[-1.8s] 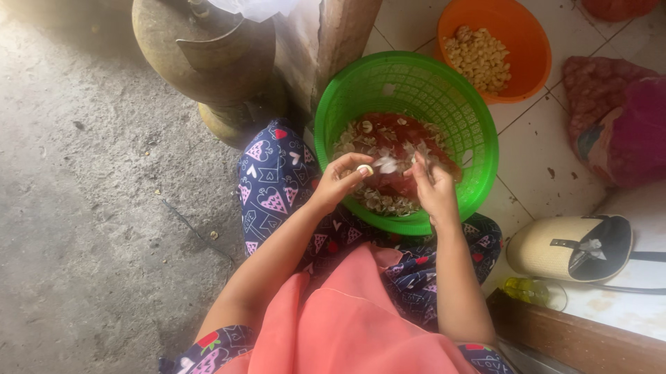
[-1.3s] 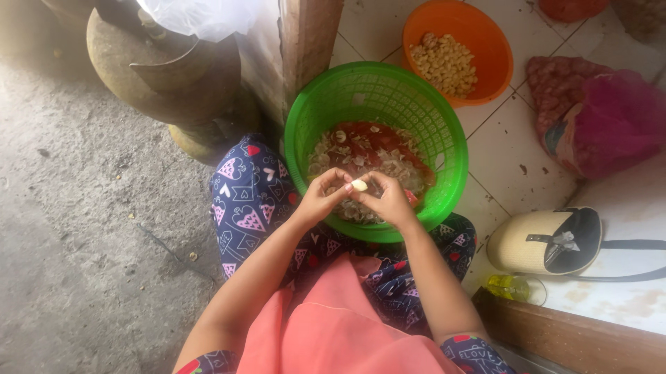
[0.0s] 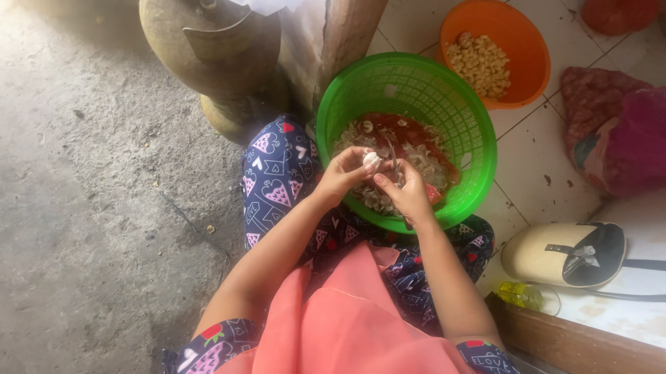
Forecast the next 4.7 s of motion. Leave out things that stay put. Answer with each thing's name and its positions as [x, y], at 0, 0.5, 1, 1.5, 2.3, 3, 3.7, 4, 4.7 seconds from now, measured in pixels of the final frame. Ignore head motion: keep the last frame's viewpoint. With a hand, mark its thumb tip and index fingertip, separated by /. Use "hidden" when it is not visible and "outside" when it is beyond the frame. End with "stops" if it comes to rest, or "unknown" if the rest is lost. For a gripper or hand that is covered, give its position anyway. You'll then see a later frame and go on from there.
small paring knife: [395, 164] [398, 166] [392, 166] [376, 172] [374, 170] [391, 160] [391, 163] [381, 163] [376, 156]
left hand: [369, 167]/[371, 153] [374, 176]/[376, 161] [370, 169]/[373, 164] [361, 161]/[362, 175] [365, 159]/[365, 175] [369, 160]/[379, 161] [364, 157]/[370, 148] [367, 161]/[366, 156] [371, 165]/[371, 159]
right hand: [377, 177]/[381, 169] [379, 172]/[380, 168] [374, 174]/[378, 171] [362, 175]/[369, 168] [369, 172]/[368, 160] [375, 168]/[371, 161] [387, 167]/[388, 143] [379, 173]/[380, 149] [378, 168]/[378, 158]

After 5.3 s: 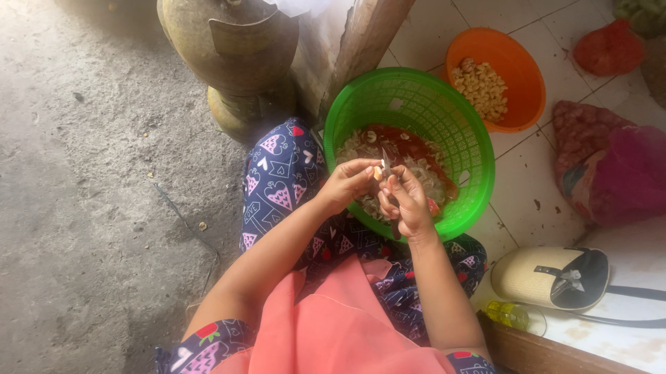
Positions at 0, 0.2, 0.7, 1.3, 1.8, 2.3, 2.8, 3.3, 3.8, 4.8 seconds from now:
garlic clove: [378, 172] [376, 170] [377, 172] [387, 185] [371, 160] [372, 161] [370, 161] [372, 161] [372, 164] [372, 169]
small paring knife: [387, 170] [385, 175] [386, 181] [423, 161] [394, 168] [376, 170] stops
left hand: [370, 169]/[381, 163] [369, 169]/[374, 167] [377, 180]/[376, 175] [382, 185]/[393, 179] [368, 167]/[374, 154] [369, 167]/[372, 164] [368, 166]/[366, 165] [369, 165]/[372, 162] [371, 170]/[373, 164] [373, 172]/[370, 170]
right hand: [394, 177]/[391, 174] [390, 180]/[387, 178] [386, 187]/[386, 184] [423, 163]/[420, 170] [397, 176]/[400, 156] [377, 182]/[380, 164] [374, 180]/[373, 166] [382, 175]/[377, 163] [378, 182]/[378, 164] [378, 181]/[377, 168]

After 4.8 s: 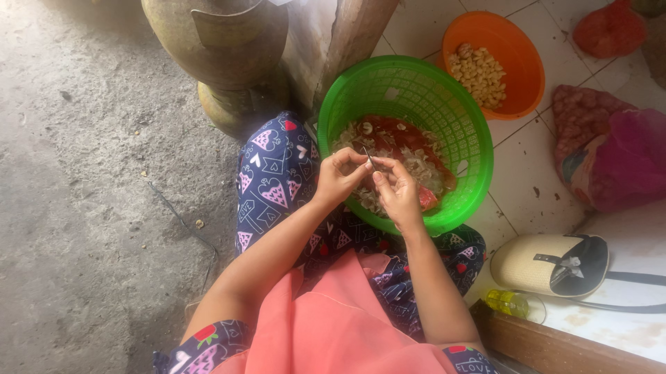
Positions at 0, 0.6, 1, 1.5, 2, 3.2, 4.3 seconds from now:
small paring knife: [370, 162] [385, 171] [382, 171] [386, 169] [415, 157] [391, 177] [400, 164]
left hand: [369, 166]/[366, 163] [370, 165]/[376, 161] [374, 171]/[369, 162] [370, 166]/[376, 159] [366, 159]/[371, 153] [370, 171]/[373, 165] [371, 173]/[378, 153]
right hand: [374, 175]/[374, 161] [391, 173]/[382, 163] [388, 175]/[381, 165] [394, 173]/[385, 163] [417, 164]/[411, 153] [385, 179]/[389, 170] [394, 171]/[389, 159]

